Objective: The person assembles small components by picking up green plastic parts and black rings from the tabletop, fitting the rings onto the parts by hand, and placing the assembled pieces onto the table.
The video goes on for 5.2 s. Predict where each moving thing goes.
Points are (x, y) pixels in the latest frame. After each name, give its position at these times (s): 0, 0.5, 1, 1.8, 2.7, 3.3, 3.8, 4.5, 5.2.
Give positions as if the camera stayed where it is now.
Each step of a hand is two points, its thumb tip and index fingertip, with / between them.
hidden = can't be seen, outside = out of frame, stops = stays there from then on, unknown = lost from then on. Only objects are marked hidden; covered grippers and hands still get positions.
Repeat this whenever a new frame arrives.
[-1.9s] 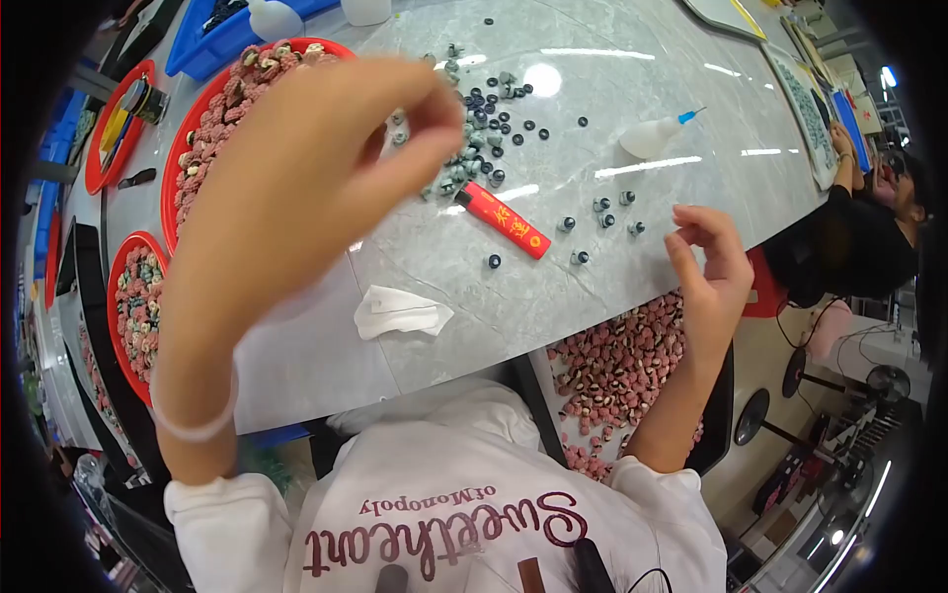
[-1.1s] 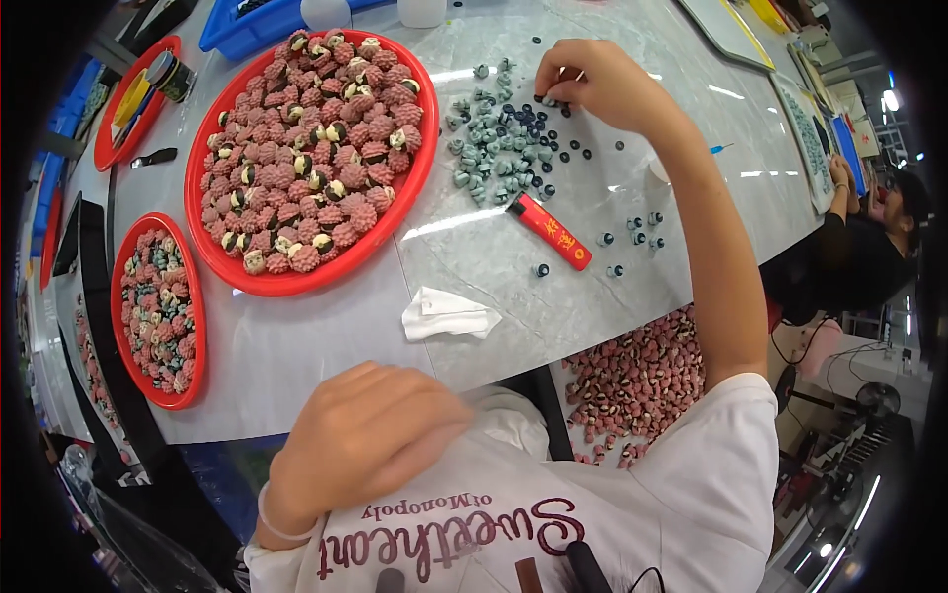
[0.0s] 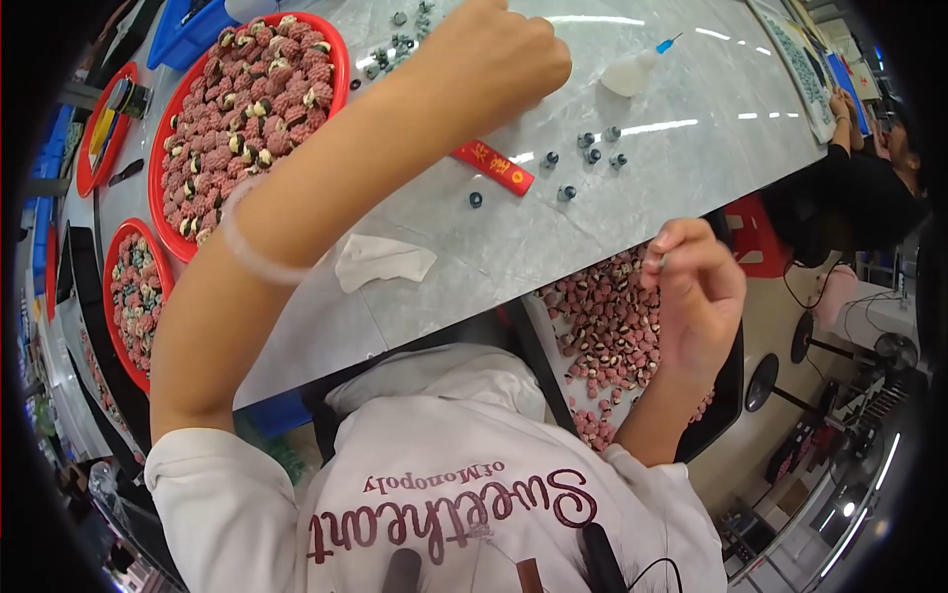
green plastic part: (661, 262) (466, 273) (416, 321) (405, 323) (519, 275) (622, 147) stops
black ring: hidden (443, 304) (413, 326) (404, 330) (516, 282) (625, 144) stops
green plastic part: hidden hidden hidden hidden hidden hidden hidden (705, 252) (514, 287)
left hand: (526, 68)/(520, 67) (422, 312)/(434, 288) (391, 323)/(391, 285) (407, 357)/(397, 310) (436, 386)/(409, 298) (258, 171)/(271, 147) (354, 92)/(359, 83) (497, 65)/(492, 62) (455, 274)/(472, 260)
right hand: (678, 276)/(669, 256) (491, 294)/(496, 227) (433, 350)/(466, 317) (437, 326)/(451, 304) (531, 291)/(531, 250) (705, 160)/(711, 146) (496, 64)/(489, 58) (710, 266)/(712, 239) (528, 311)/(539, 259)

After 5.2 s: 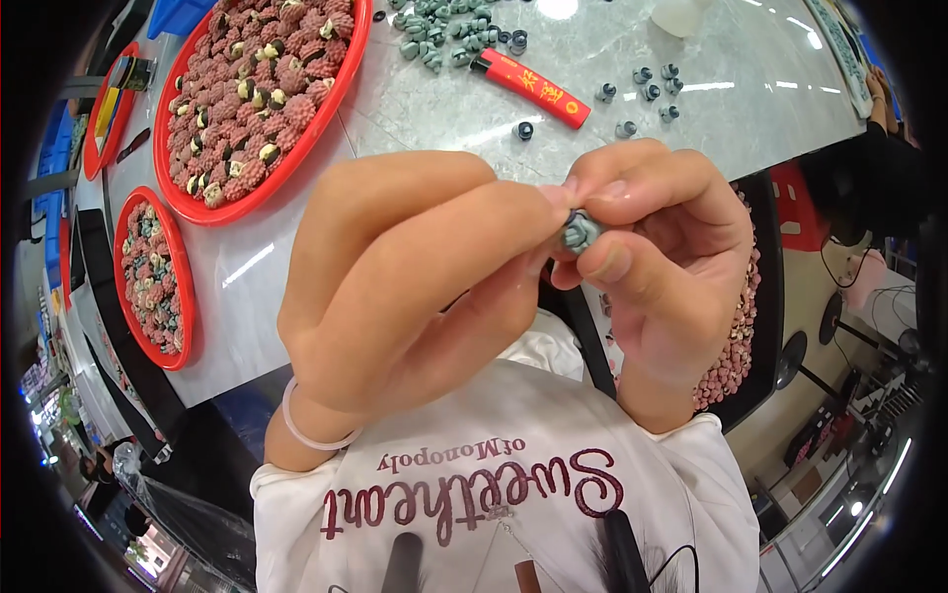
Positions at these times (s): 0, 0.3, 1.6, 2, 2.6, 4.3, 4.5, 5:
green plastic part: (579, 231) (540, 252) hidden hidden hidden hidden hidden hidden
left hand: (499, 217)/(527, 193) (500, 261)/(502, 225) outside outside outside (483, 10)/outside (493, 2)/outside (498, 15)/(487, 8)
right hand: (598, 263)/(609, 197) (534, 280)/(580, 247) (608, 14)/(610, 3) outside (706, 91)/(715, 65) (572, 1)/outside outside (695, 7)/outside

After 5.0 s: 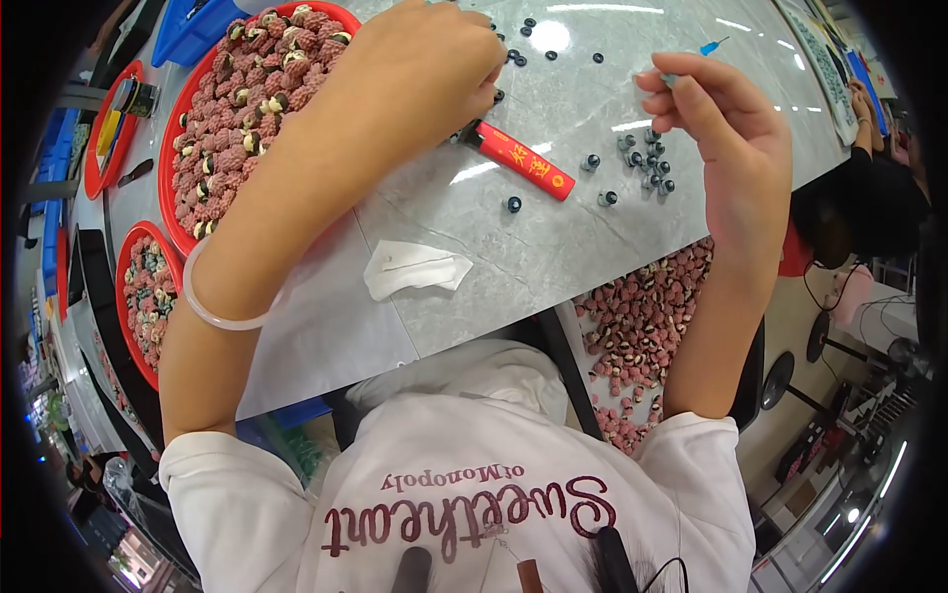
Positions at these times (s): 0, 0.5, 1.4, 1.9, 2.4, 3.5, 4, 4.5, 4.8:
green plastic part: (670, 80) (706, 138) (701, 154) (624, 239) (572, 313) (510, 330) (670, 224) hidden hidden
black ring: hidden hidden hidden (605, 234) (552, 309) (494, 331) (665, 225) hidden hidden
left hand: (494, 83)/(484, 75) (500, 70)/(496, 66) (548, 82)/(530, 77) (575, 244)/(590, 215) (510, 312)/(522, 286) (475, 358)/(461, 315) (438, 310)/(427, 226) (330, 132)/(349, 107) (363, 106)/(374, 89)
right hand: (682, 82)/(659, 65) (717, 144)/(705, 116) (715, 167)/(705, 135) (620, 262)/(654, 224) (567, 337)/(602, 306) (505, 349)/(539, 313) (678, 248)/(679, 201) (649, 162)/(648, 142) (488, 109)/(477, 104)

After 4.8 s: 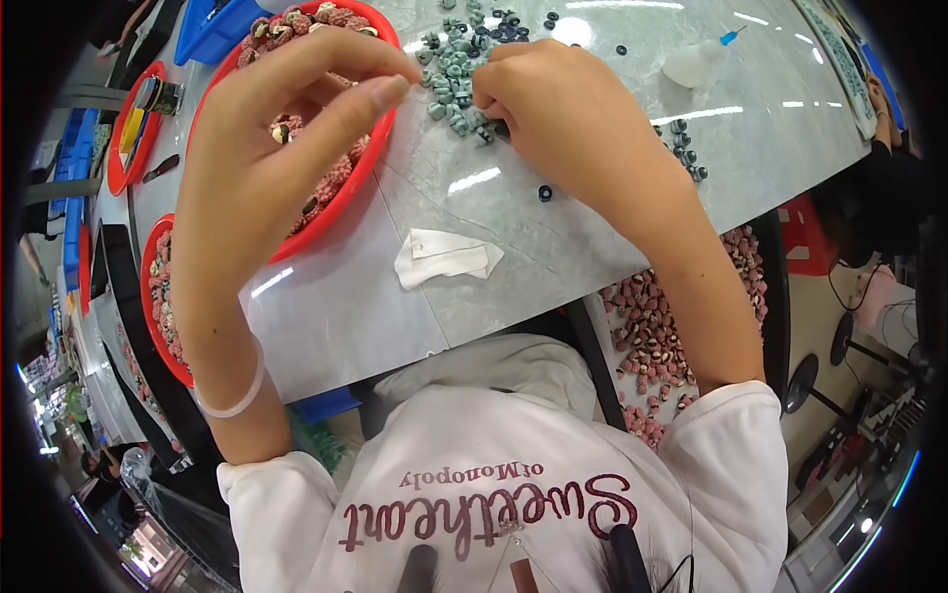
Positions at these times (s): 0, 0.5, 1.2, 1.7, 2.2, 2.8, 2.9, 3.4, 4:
green plastic part: hidden (732, 157) (639, 250) (598, 278) (593, 287) (588, 297) (590, 307) (674, 167) hidden
black ring: hidden hidden (634, 227) (591, 289) (589, 322) (578, 306) (578, 317) (677, 165) hidden
left hand: (389, 94)/(399, 79) (521, 70)/(518, 59) (578, 212)/(616, 184) (566, 312)/(560, 268) (561, 332)/(558, 292) (560, 327)/(551, 274) (557, 330)/(553, 280) (362, 222)/(352, 164) (330, 214)/(341, 190)
right hand: (512, 100)/(501, 96) (748, 166)/(730, 136) (665, 265)/(647, 208) (620, 301)/(598, 244) (617, 322)/(588, 278) (600, 318)/(607, 275) (601, 323)/(602, 279) (694, 197)/(698, 168) (487, 131)/(476, 120)

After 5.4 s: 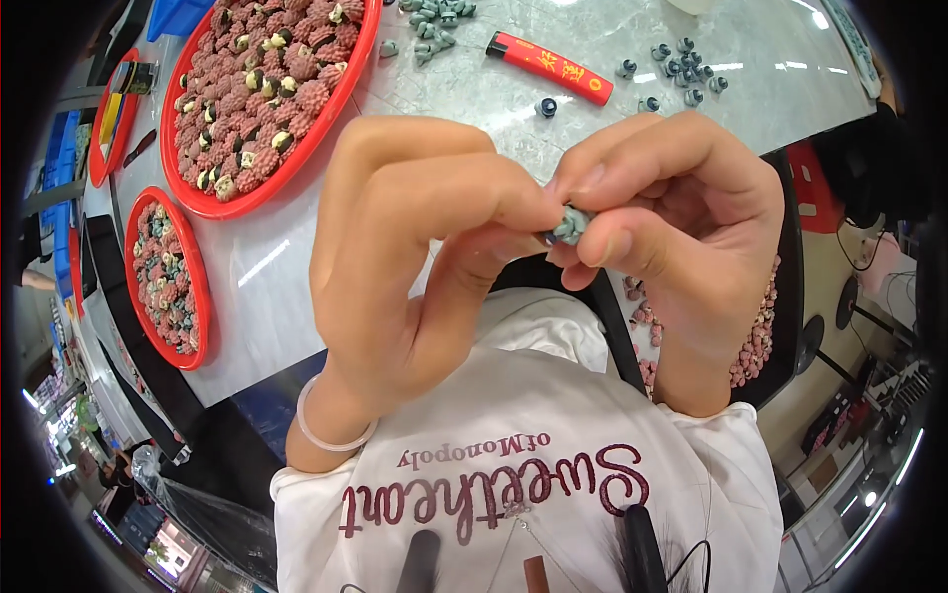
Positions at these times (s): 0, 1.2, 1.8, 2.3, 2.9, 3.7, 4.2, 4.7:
green plastic part: (570, 225) (678, 83) hidden hidden hidden hidden hidden hidden
black ring: (550, 237) (681, 80) hidden hidden hidden hidden hidden hidden
green plastic part: hidden hidden hidden hidden (724, 285) (758, 269) (659, 177) (573, 242)
black ring: hidden hidden hidden hidden hidden hidden (617, 171) (559, 240)
left hand: (532, 221)/(519, 184) (301, 116)/(324, 96) (260, 154)/(274, 138) (232, 236)/(233, 215) outside outside (523, 163)/(597, 135) (469, 238)/(513, 228)
right hand: (596, 236)/(598, 175) (701, 93)/(701, 75) (676, 43)/(671, 16) (680, 68)/(675, 22) (731, 306)/(750, 277) (763, 282)/(767, 256) (683, 200)/(681, 148) (599, 256)/(601, 211)

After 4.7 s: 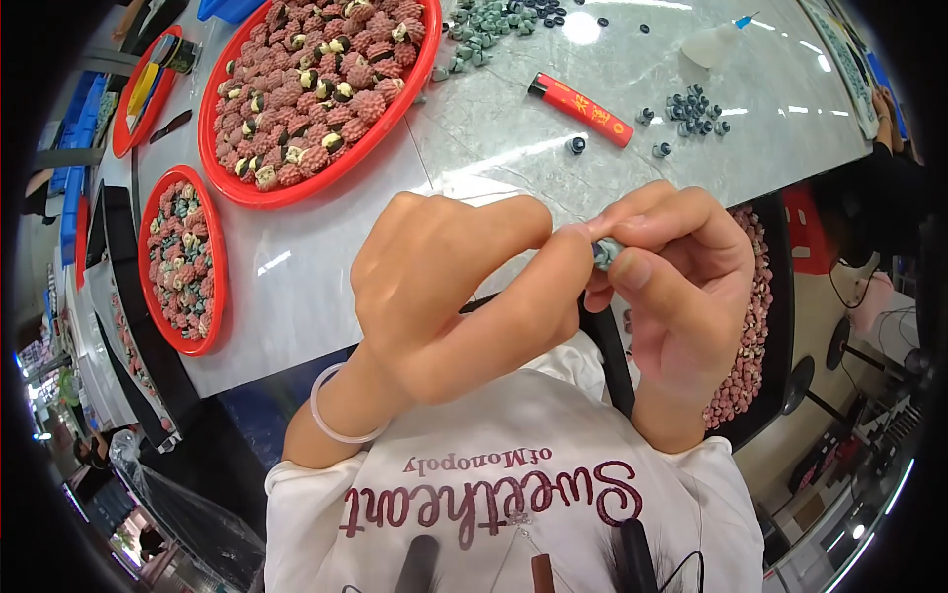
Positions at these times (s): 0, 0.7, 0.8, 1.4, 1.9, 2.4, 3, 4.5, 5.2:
green plastic part: (607, 254) (630, 238) (618, 241) (571, 252) (698, 210) hidden hidden hidden hidden
black ring: (595, 252) (575, 252) (572, 252) (553, 251) (694, 215) hidden hidden hidden hidden
green plastic part: hidden hidden hidden hidden hidden hidden (733, 264) (761, 232) (610, 263)
left hand: (518, 247)/(566, 237) (568, 240)/(581, 233) (562, 238)/(578, 231) (531, 262)/(533, 221) (526, 236)/(530, 194) (270, 164)/(278, 134) (602, 13)/(601, 4) (709, 125)/(693, 119) (574, 264)/(566, 224)
right hand: (627, 265)/(630, 232) (626, 262)/(647, 252) (618, 266)/(638, 256) (552, 272)/(584, 265) (712, 219)/(710, 186) (690, 104)/(695, 77) (746, 276)/(747, 254) (766, 247)/(769, 220) (589, 298)/(638, 272)

